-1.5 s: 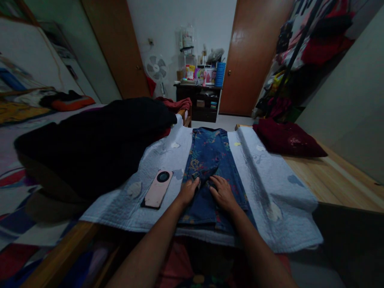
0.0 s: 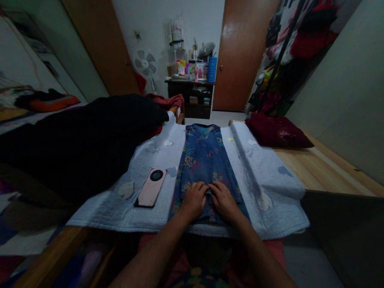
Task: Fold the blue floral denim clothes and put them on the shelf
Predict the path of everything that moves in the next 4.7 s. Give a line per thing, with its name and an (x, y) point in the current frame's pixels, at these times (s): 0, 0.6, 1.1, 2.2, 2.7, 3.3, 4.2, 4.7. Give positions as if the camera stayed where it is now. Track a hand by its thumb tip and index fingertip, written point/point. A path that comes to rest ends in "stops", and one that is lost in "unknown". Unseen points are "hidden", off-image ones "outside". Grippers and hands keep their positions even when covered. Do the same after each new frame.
blue floral denim garment: (205, 162) (205, 163) (205, 162) (204, 160) (204, 158) (203, 157) (203, 159) (203, 154)
left hand: (205, 196)/(210, 190) (207, 197)/(210, 191) (202, 198)/(208, 194) (186, 191)/(190, 189) (199, 191)/(201, 180) (197, 197)/(202, 181) (188, 134)/(186, 135) unknown
right hand: (213, 195)/(207, 185) (217, 203)/(208, 187) (208, 182)/(204, 172) (191, 180)/(191, 169) (195, 163)/(193, 158) (201, 151)/(203, 146) (193, 150)/(195, 145) (193, 150)/(194, 145)

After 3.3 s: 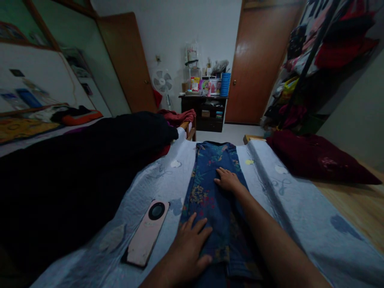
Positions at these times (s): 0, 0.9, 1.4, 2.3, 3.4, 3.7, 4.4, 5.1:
left hand: (208, 257)/(215, 229) (199, 154)/(196, 154) unknown
right hand: (214, 178)/(216, 170) (204, 176)/(206, 168) stops

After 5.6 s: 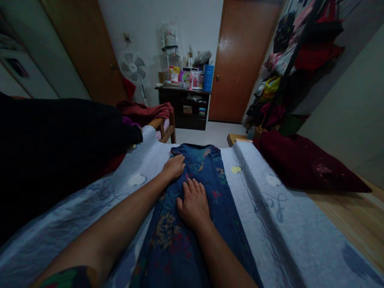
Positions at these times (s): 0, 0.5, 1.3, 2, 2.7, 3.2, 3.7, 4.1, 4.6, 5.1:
blue floral denim garment: (195, 203) (195, 207) (194, 220) (195, 237) (197, 268) (196, 283) (198, 285) outside outside (198, 286)
left hand: (184, 164)/(186, 159) (181, 174)/(183, 165) (177, 273)/(172, 237) (171, 280)/(172, 242) outside outside outside outside unknown
right hand: (177, 198)/(183, 183) (183, 194)/(190, 182) (181, 199)/(189, 185) outside/(189, 258) outside outside outside outside outside outside

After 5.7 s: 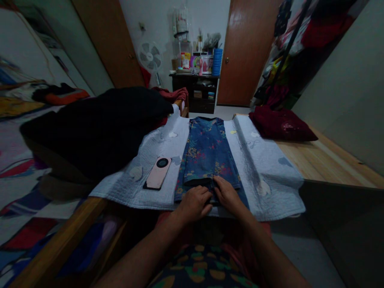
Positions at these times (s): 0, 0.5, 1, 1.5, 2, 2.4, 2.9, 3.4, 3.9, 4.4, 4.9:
left hand: (212, 207)/(212, 200) (213, 192)/(213, 177) (212, 209)/(215, 181) (209, 205)/(216, 183) (216, 185)/(213, 186) (215, 179)/(215, 177) (214, 179)/(216, 169) (215, 181)/(214, 169) unknown
right hand: (217, 188)/(212, 177) (215, 191)/(211, 180) (219, 197)/(214, 186) (218, 206)/(215, 187) (224, 177)/(219, 172) (220, 183)/(221, 172) (226, 168)/(224, 163) (219, 171)/(224, 161) (225, 181)/(226, 171) (228, 179)/(224, 175) (214, 174)/(210, 166)

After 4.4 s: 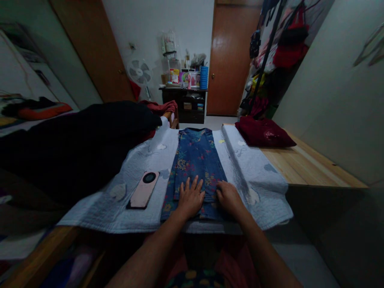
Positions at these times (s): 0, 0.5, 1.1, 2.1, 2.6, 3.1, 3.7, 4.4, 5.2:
left hand: (203, 193)/(203, 181) (203, 193)/(200, 180) (204, 194)/(201, 186) (198, 190)/(198, 187) (196, 189)/(196, 176) (195, 190)/(196, 177) (185, 179)/(182, 169) (181, 195)/(180, 182) (184, 204)/(188, 194)
right hand: (217, 190)/(214, 186) (204, 186)/(199, 177) (201, 176)/(201, 167) (197, 162)/(202, 154) (196, 173)/(200, 164) (197, 188)/(200, 176) (197, 190)/(200, 178) unknown

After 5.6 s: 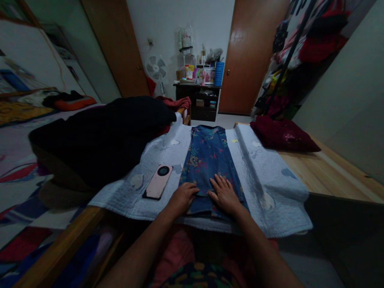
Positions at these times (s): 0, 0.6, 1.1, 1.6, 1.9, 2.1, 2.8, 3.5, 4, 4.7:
left hand: (194, 196)/(200, 192) (192, 203)/(198, 191) (204, 220)/(208, 198) (204, 213)/(209, 201) (205, 203)/(209, 197) (205, 212)/(210, 199) (205, 218)/(212, 198) (205, 207)/(211, 197) (206, 200)/(211, 198) (203, 197)/(206, 195)
right hand: (208, 193)/(210, 180) (209, 196)/(210, 181) (212, 212)/(209, 192) (218, 220)/(210, 193) (219, 210)/(209, 192) (218, 218)/(209, 193) (222, 214)/(209, 193) (218, 210)/(209, 192) (217, 200)/(209, 194) (212, 193)/(209, 194)

